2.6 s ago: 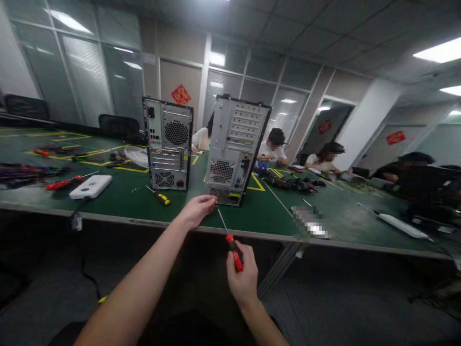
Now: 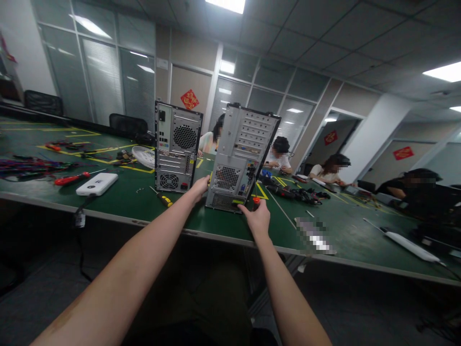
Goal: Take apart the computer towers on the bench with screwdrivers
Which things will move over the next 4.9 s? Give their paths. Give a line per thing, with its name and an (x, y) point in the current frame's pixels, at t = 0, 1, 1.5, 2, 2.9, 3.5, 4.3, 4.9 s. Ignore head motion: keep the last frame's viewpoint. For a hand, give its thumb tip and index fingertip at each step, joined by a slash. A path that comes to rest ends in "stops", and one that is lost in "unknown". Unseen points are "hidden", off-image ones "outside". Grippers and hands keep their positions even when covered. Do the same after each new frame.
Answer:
red and black screwdriver: (254, 200) (242, 199) (242, 201) (242, 202) (249, 216) (227, 220) stops
right hand: (239, 202)/(254, 205) (237, 207)/(244, 204) (238, 205)/(244, 205) (237, 206)/(245, 206) (245, 223)/(247, 220) (229, 228)/(227, 217) stops

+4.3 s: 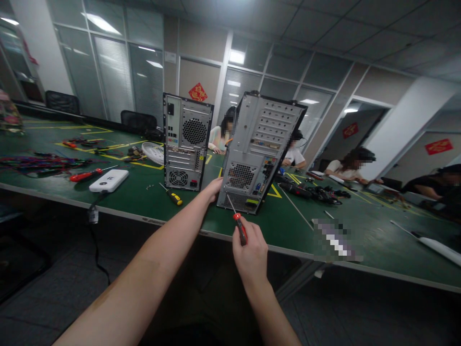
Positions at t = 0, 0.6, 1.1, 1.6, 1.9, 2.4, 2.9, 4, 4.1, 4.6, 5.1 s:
red and black screwdriver: (238, 221) (238, 220) (233, 215) stops
right hand: (239, 228)/(237, 216) (239, 228)/(236, 216) (231, 226)/(227, 219) (226, 226)/(226, 217) (226, 228)/(225, 220) (223, 229)/(224, 217) (225, 228)/(226, 215) (226, 232)/(223, 223) (227, 230)/(225, 219) stops

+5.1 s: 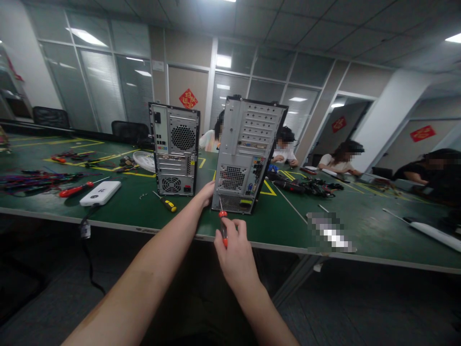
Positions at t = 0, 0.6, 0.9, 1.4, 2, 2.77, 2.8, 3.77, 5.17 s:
left hand: (226, 180)/(226, 182) (225, 179)/(226, 182) (225, 180)/(226, 183) (225, 180)/(225, 183) (221, 183)/(221, 185) (206, 208)/(206, 207) (204, 208)/(205, 207) unknown

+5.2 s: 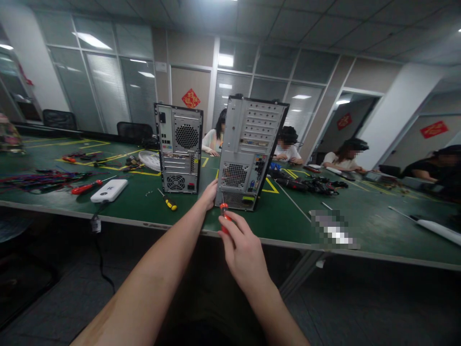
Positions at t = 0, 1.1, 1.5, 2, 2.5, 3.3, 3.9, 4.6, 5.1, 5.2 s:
right hand: (222, 231)/(215, 217) (222, 233)/(212, 221) (223, 230)/(217, 219) (224, 230)/(220, 218) (222, 231)/(221, 220) (230, 230)/(215, 221) (230, 232)/(216, 219) (225, 231)/(219, 219) (231, 228)/(221, 216) (226, 228)/(223, 218)

